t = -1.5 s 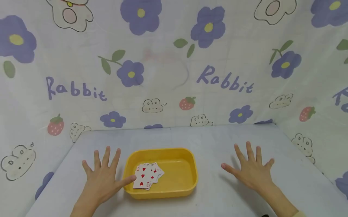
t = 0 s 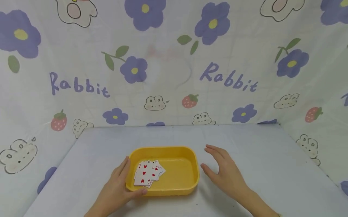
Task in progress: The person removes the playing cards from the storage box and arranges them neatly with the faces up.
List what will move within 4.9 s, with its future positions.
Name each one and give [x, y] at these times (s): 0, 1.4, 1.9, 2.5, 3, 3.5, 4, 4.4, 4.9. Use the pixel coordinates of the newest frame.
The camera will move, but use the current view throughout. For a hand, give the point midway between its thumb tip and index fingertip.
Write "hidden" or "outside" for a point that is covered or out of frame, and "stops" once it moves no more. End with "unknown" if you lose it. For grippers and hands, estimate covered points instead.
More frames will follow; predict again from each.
three of hearts card: [144, 174] [144, 173] [144, 172] [145, 172] [144, 176] [143, 179] [143, 180] [143, 179] [149, 169]
right hand: [203, 153] [155, 165] [154, 166] [153, 166] [153, 166] [151, 168] [151, 170] [150, 169] [157, 161]

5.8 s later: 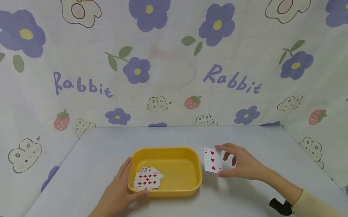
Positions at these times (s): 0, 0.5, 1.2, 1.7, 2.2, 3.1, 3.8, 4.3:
three of hearts card: [213, 160] [214, 171] [209, 172] stops
right hand: [214, 156] [216, 164] [211, 166] [210, 154] [176, 160] [157, 169] [159, 173] [162, 167]

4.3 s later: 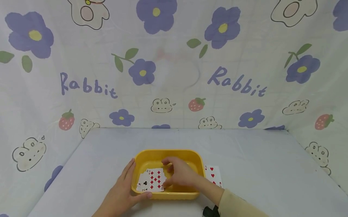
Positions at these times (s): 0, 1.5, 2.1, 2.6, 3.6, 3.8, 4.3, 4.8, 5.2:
nine of diamonds card: [156, 180] [151, 177] [150, 176] [151, 177] [151, 174] [152, 174] [154, 171] [188, 158] [228, 167]
right hand: [166, 168] [162, 167] [157, 169] [157, 169] [158, 169] [158, 169] [160, 167] [193, 156] [230, 163]

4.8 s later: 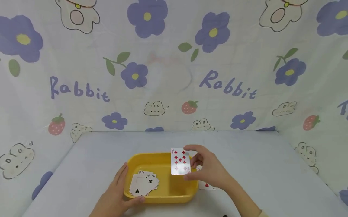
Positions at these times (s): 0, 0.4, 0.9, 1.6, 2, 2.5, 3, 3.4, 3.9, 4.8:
nine of diamonds card: [181, 161] [221, 170] [229, 176] [225, 178] stops
right hand: [186, 158] [222, 165] [231, 169] [226, 171] [226, 172] [220, 162] [175, 164] [160, 169] [155, 171] [151, 175]

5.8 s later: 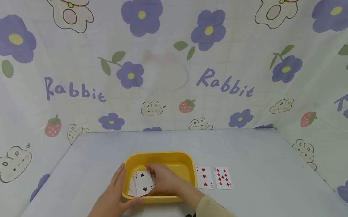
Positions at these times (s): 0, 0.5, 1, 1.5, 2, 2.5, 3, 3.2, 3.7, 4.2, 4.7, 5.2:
two of clubs card: [144, 182] [145, 179] [148, 174] [188, 164] [236, 173] [244, 178] [241, 177] stops
right hand: [150, 174] [150, 172] [154, 168] [189, 159] [233, 167] [241, 171] [240, 170] [240, 171] [240, 170] [240, 170] [217, 157] [168, 164]

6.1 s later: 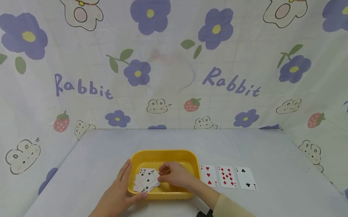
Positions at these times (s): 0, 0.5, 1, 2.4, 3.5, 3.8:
right hand: [162, 170] [157, 172] stops

